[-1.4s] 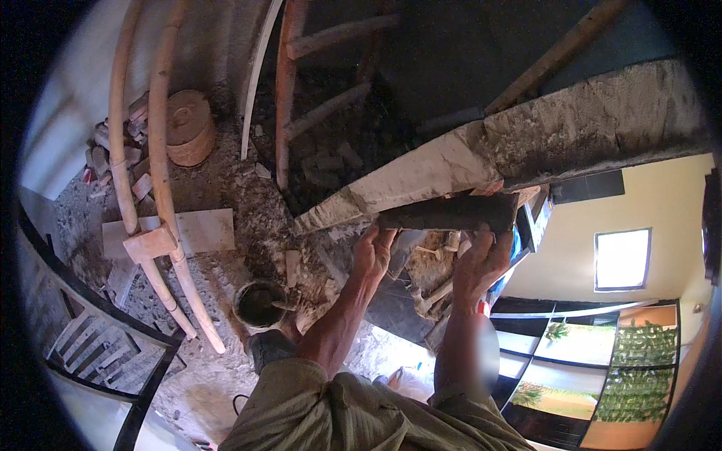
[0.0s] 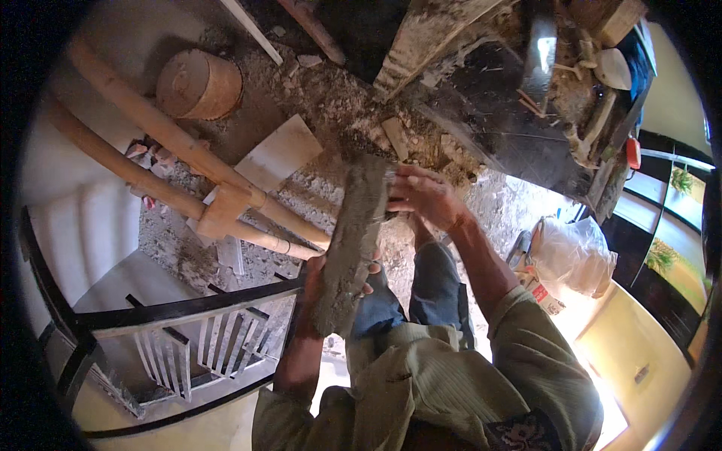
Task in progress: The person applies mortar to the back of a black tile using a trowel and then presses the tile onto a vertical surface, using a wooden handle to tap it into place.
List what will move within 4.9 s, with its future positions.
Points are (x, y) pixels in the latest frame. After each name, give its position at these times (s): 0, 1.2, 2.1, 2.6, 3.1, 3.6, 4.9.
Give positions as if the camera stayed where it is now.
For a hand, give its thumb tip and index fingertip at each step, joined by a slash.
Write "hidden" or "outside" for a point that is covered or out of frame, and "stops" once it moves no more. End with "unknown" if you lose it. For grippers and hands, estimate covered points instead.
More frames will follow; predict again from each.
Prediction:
long black tile with mortared back: (352, 246) (310, 221) (329, 197) (346, 172) (341, 169) (347, 169) (308, 218)
wooden-handled trowel: hidden (387, 194) (408, 203) (395, 200) (382, 200) (404, 177) (385, 204)
left hand: (320, 253)/(361, 241) (308, 244)/(321, 221) (324, 216)/(339, 192) (347, 196)/(356, 171) (340, 198)/(350, 166) (338, 198)/(353, 170) (304, 241)/(318, 215)
right hand: (424, 175)/(409, 168) (399, 206)/(395, 196) (444, 234)/(440, 217) (416, 264)/(425, 232) (407, 266)/(415, 238) (421, 255)/(429, 226) (402, 220)/(401, 214)

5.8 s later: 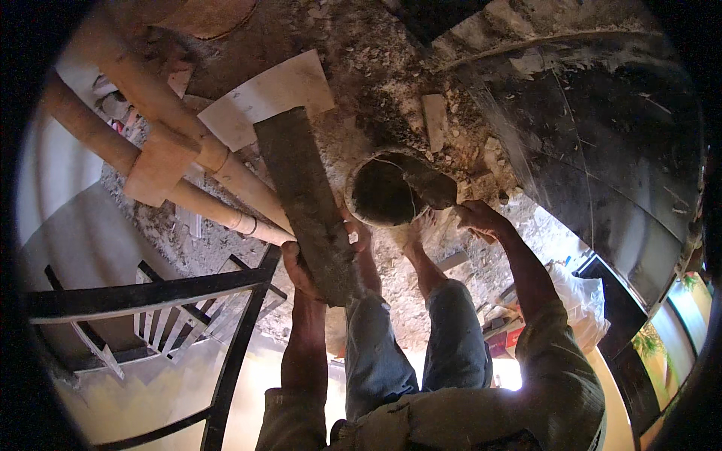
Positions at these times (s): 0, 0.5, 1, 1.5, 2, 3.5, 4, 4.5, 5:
long black tile with mortared back: (307, 205) (346, 196) (391, 182) (370, 180) (353, 192) (309, 142) (311, 138) (311, 141) (291, 154)
wooden-handled trowel: (433, 187) (472, 197) (462, 207) (468, 200) (446, 191) (440, 302) (442, 289) (462, 275) (472, 246)
left hand: (284, 242)/(329, 205) (324, 233)/(364, 191) (360, 229)/(401, 188) (334, 234)/(392, 176) (318, 242)/(379, 188) (270, 171)/(340, 116) (271, 164)/(327, 105) (271, 168)/(326, 115) (255, 186)/(312, 137)
right hand: (460, 227)/(459, 218) (492, 283)/(492, 258) (439, 334)/(467, 286) (449, 334)/(480, 286) (549, 305)/(514, 275) (490, 374)/(482, 346) (481, 363)/(485, 329) (497, 344)/(498, 319) (499, 318)/(503, 291)

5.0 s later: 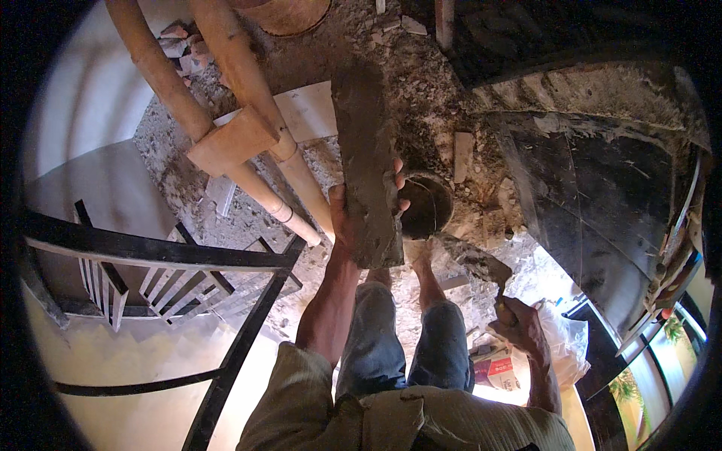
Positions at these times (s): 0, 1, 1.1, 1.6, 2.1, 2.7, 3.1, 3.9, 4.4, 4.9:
long black tile with mortared back: (368, 165) (358, 207) (357, 208) (357, 206) (359, 196) (399, 192) (414, 192) (418, 186) (414, 192) (412, 199)
wooden-handled trowel: (478, 263) (423, 214) (419, 212) (406, 223) (425, 234) (446, 232) (457, 232) (465, 229) (477, 221) (489, 203)
left hand: (337, 181)/(383, 156) (329, 215)/(368, 200) (328, 216)/(367, 201) (332, 209)/(366, 205) (338, 202)/(365, 196) (377, 210)/(398, 204) (397, 218)/(419, 196) (397, 213)/(420, 192) (388, 215)/(421, 196) (376, 218)/(419, 200)
right hand: (491, 324)/(498, 302) (412, 241)/(417, 238) (407, 240)/(411, 236) (408, 249)/(413, 245) (451, 277)/(447, 261) (441, 308)/(454, 281) (441, 314)/(464, 286) (451, 319)/(476, 286) (491, 300)/(500, 267) (517, 282)/(521, 254)

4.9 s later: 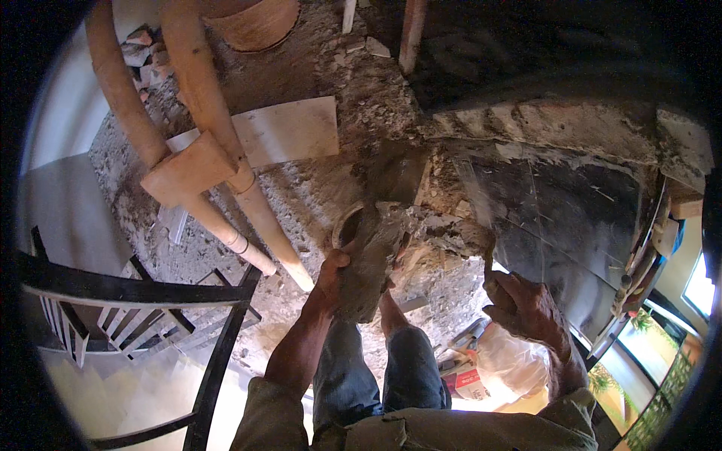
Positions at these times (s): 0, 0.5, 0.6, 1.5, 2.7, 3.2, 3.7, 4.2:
long black tile with mortared back: (378, 235) (377, 238) (376, 238) (365, 259) (326, 257) (400, 373) outside hidden
wooden-handled trowel: (457, 236) (468, 218) (468, 216) (459, 234) (380, 261) (424, 291) hidden hidden
left hand: (343, 257)/(384, 234) (337, 268)/(384, 253) (336, 269)/(383, 252) (326, 282)/(367, 277) (294, 274)/(342, 259) (357, 390)/(424, 357) outside unknown
right hand: (489, 310)/(491, 284) (503, 301)/(507, 264) (505, 300)/(509, 262) (507, 311)/(499, 284) (373, 281)/(379, 275) (403, 324)/(413, 299) outside unknown

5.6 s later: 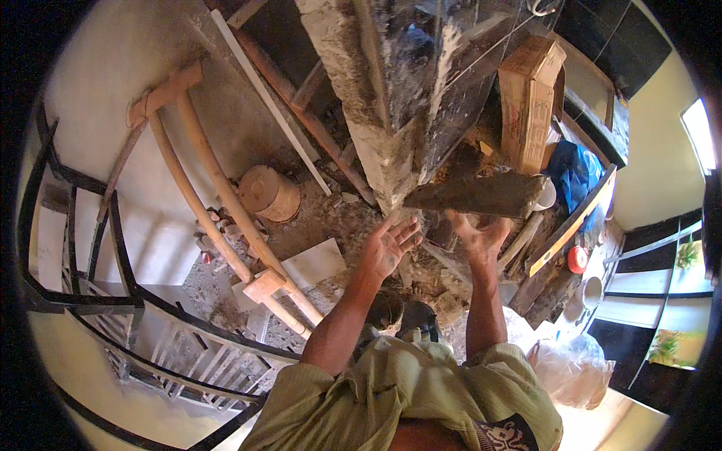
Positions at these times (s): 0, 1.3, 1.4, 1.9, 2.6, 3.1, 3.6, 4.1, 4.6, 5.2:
long black tile with mortared back: (478, 195) (398, 168) (395, 167) (392, 166) (399, 172) (387, 168) (374, 170) (364, 173) (404, 165) (416, 156)
left hand: (388, 216)/(401, 210) (390, 206)/(405, 202) (389, 205)/(405, 202) (391, 201)/(410, 195) (385, 208)/(396, 200) (383, 204)/(400, 196) (381, 210)/(391, 199) (370, 212)/(389, 205) (363, 205)/(336, 191) (429, 163)/(353, 124)
right hand: (451, 210)/(476, 188) (398, 189)/(433, 154) (396, 188)/(430, 153) (391, 189)/(427, 150) (396, 189)/(429, 150) (394, 190)/(425, 149) (385, 188)/(418, 149) (387, 189)/(416, 152) (394, 186)/(427, 146) (416, 178)/(437, 147)

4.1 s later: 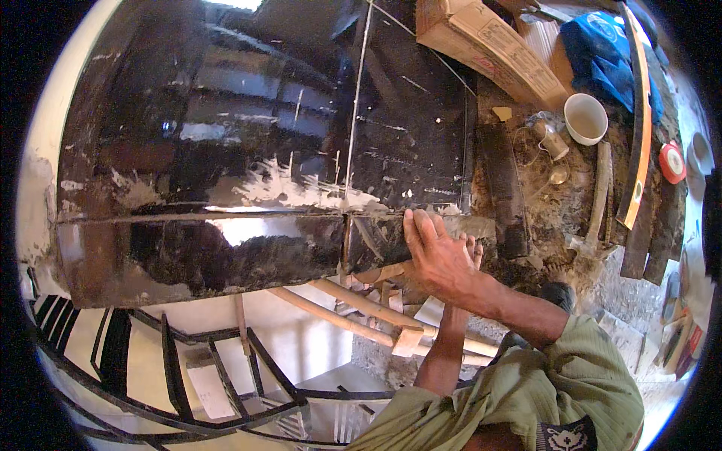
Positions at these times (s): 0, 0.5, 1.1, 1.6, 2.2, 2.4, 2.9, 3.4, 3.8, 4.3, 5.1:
long black tile with mortared back: (400, 239) (409, 231) (412, 218) (414, 226) (407, 233) (400, 236) (394, 242) (399, 237) (398, 239) (387, 245) (408, 238)
left hand: (442, 253)/(456, 234) (416, 270)/(393, 263) (423, 220)/(342, 230) (419, 226)/(352, 228) (401, 221)/(352, 227) (390, 224)/(349, 231) (384, 226)/(350, 231) (388, 226)/(343, 231) (382, 231)/(336, 238) (378, 235)/(349, 253) (397, 226)/(360, 243)
right hand: (412, 260)/(411, 211) (419, 251)/(411, 204) (435, 228)/(424, 192) (432, 242)/(422, 199) (416, 254)/(413, 208) (411, 262)/(408, 212) (410, 256)/(407, 211) (422, 266)/(425, 226) (503, 290)/(506, 259) (573, 279)/(576, 249) (582, 261)/(581, 243)

